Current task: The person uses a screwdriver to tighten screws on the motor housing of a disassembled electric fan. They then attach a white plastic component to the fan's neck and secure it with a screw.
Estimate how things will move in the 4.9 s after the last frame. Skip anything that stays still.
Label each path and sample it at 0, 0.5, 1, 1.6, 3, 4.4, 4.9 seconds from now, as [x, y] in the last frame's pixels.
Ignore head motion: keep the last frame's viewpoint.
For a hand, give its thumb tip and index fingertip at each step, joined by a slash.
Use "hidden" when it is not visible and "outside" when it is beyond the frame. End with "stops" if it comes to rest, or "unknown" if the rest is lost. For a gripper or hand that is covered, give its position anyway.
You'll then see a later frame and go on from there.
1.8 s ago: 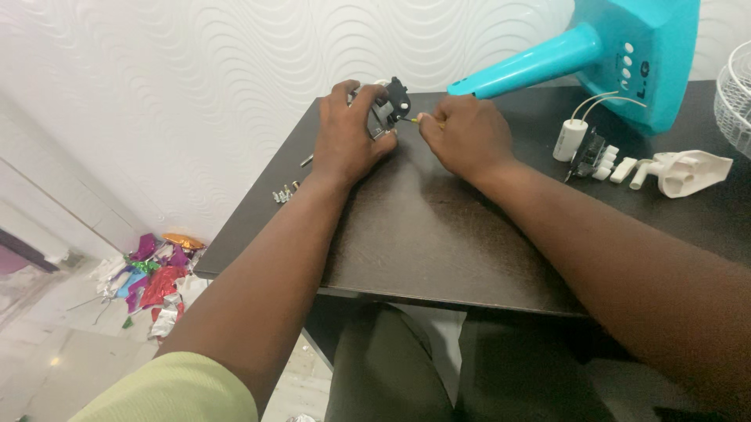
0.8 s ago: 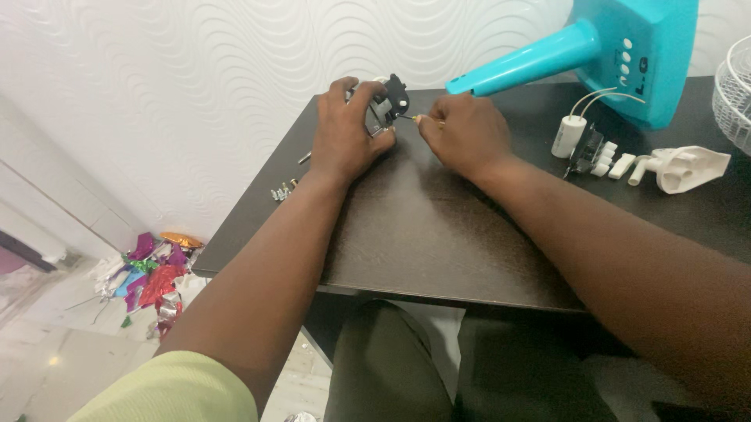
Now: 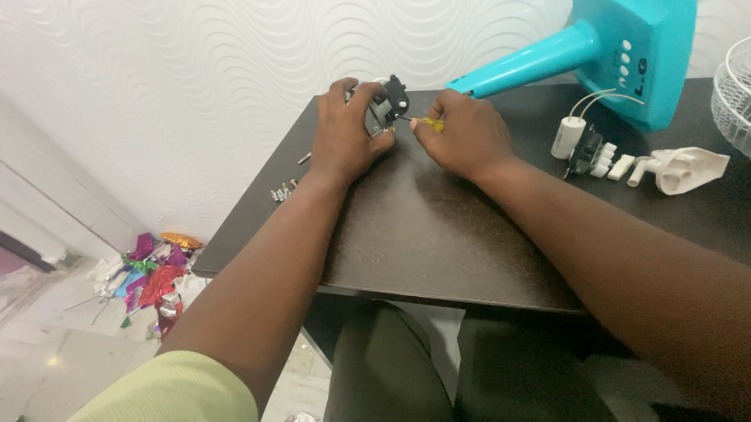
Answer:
grey metal fan motor: [374, 110] [376, 111] [372, 106] [363, 92] [374, 104] [379, 108] [379, 110]
yellow-handled screwdriver: [427, 122] [418, 123] [428, 94] [419, 96] [426, 112] [429, 125] [428, 126]
left hand: [388, 134]/[381, 87] [389, 137]/[382, 87] [392, 125]/[380, 80] [371, 97]/[349, 66] [392, 123]/[365, 78] [395, 134]/[380, 85] [394, 136]/[384, 95]
right hand: [416, 125]/[439, 121] [422, 124]/[440, 137] [437, 97]/[449, 111] [427, 99]/[440, 112] [423, 119]/[440, 118] [426, 133]/[438, 123] [427, 135]/[437, 122]

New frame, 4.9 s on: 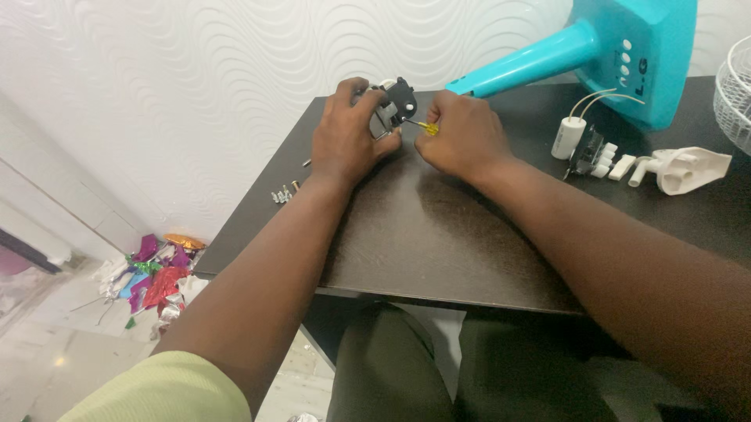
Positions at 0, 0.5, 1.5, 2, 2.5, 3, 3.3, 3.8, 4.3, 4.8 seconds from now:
yellow-handled screwdriver: [427, 127] [427, 126] [436, 100] [435, 101] [433, 105] [427, 123] [427, 120] [427, 121] [418, 119] [425, 120]
right hand: [426, 136]/[436, 123] [425, 133]/[433, 121] [435, 101]/[445, 98] [430, 104]/[440, 98] [432, 110]/[442, 107] [421, 130]/[435, 124] [424, 125]/[432, 118] [424, 127]/[430, 118] [421, 121]/[433, 124] [416, 121]/[429, 115]

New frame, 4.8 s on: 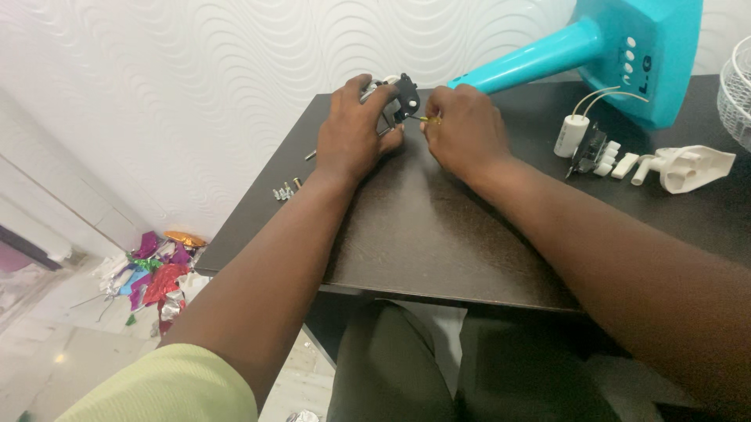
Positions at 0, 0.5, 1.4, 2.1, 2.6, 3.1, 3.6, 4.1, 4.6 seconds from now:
grey metal fan motor: [381, 107] [382, 107] [389, 111] [387, 115] [394, 109] [398, 109] [392, 106] stops
yellow-handled screwdriver: [429, 120] [430, 123] [438, 112] [443, 107] [433, 106] [439, 103] [388, 136] [420, 118] [429, 110]
left hand: [398, 135]/[394, 90] [398, 135]/[393, 88] [405, 141]/[373, 78] [362, 94]/[344, 112] [368, 96]/[365, 114] [373, 106]/[372, 101] [349, 112]/[343, 118] [368, 117]/[366, 118] [379, 127]/[370, 128]
right hand: [420, 120]/[434, 115] [423, 124]/[438, 120] [427, 127]/[448, 129] [436, 122]/[448, 123] [424, 115]/[439, 121] [427, 110]/[438, 115] [395, 144]/[414, 128] [422, 123]/[433, 125] [430, 125]/[442, 115]

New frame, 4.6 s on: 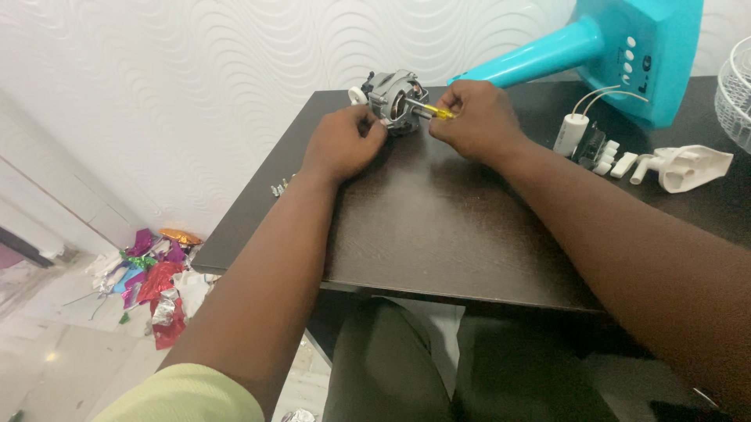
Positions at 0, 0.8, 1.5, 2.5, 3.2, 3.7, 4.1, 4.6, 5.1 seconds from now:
yellow-handled screwdriver: [432, 109] [450, 102] [452, 103] [457, 100] [466, 95] [470, 100] [474, 111] [483, 97] [487, 95]
left hand: [381, 125]/[372, 126] [382, 129]/[369, 134] [381, 127]/[371, 131] [387, 127]/[376, 135] [390, 135]/[381, 135] [385, 133]/[376, 137] [371, 119]/[362, 125] [438, 135]/[416, 83] [441, 141]/[416, 99]
right hand: [432, 124]/[445, 113] [432, 114]/[454, 118] [438, 133]/[449, 123] [444, 112]/[456, 120] [453, 108]/[459, 117] [458, 113]/[468, 123] [461, 130]/[468, 137] [470, 112]/[472, 125] [472, 107]/[472, 118]

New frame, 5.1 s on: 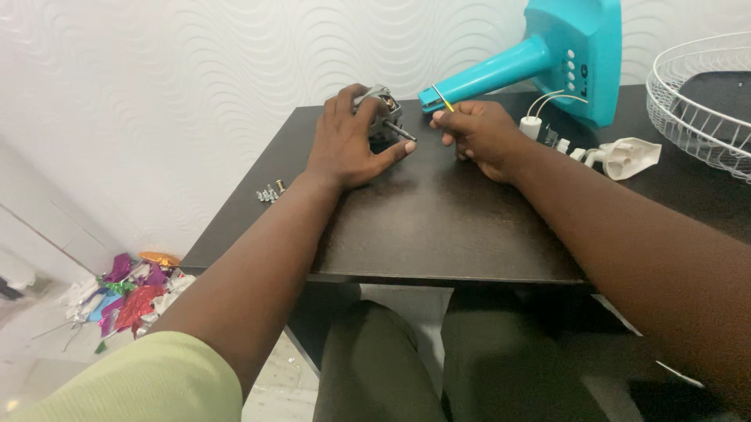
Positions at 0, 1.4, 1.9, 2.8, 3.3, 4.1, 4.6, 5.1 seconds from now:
grey metal fan motor: [374, 115] [339, 117] [338, 109] stops
yellow-handled screwdriver: [448, 105] [453, 98] [470, 92] [479, 104] [476, 87] [486, 105] [535, 129] [708, 122]
white plastic neck joint: [629, 157] [629, 157] [629, 157] [629, 157] [629, 157] [629, 157] [629, 157] [642, 149]
left hand: [410, 148]/[386, 111] [377, 136]/[353, 122] [427, 108]/[415, 95] [450, 126]/[426, 87] [452, 119]/[425, 96] [462, 100]/[449, 85] [488, 101]/[477, 98] [507, 110]/[495, 108]
right hand: [437, 116]/[437, 126] [443, 110]/[440, 118] [462, 95]/[455, 110] [473, 90]/[463, 106] [466, 91]/[460, 110] [475, 109]/[471, 125] [519, 136]/[523, 157] [647, 137]/[681, 141]

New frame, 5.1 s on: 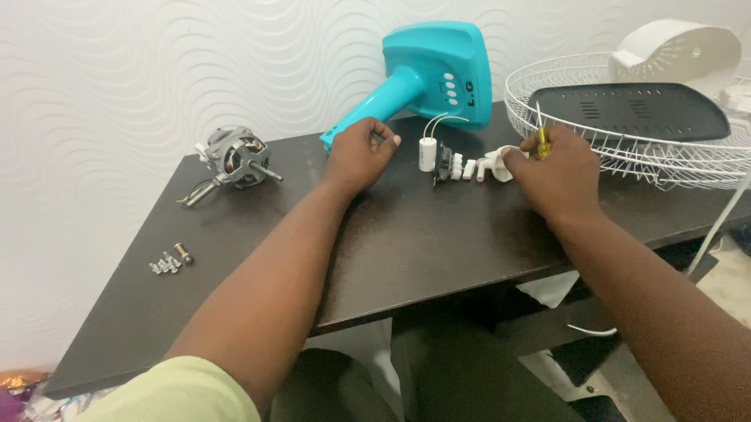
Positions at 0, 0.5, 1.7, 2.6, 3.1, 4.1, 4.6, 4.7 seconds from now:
yellow-handled screwdriver: [542, 136] [526, 140] [528, 129] [404, 161] [382, 159] [370, 128] [379, 123] [379, 119]
white plastic neck joint: [505, 163] [504, 153] [487, 149] [381, 183] [360, 182] [348, 177] stops
left hand: [397, 141]/[386, 140] [393, 141]/[384, 140] [382, 129]/[374, 130] [309, 124]/[305, 124] [311, 141]/[311, 148] [330, 143]/[322, 153] [334, 133]/[330, 146] [336, 129]/[332, 141]
right hand: [506, 152]/[529, 152] [491, 163]/[511, 147] [497, 137]/[510, 146] [393, 177]/[398, 170] [369, 182]/[381, 176] [358, 134]/[366, 144] [359, 132]/[366, 109] [357, 132]/[370, 102]

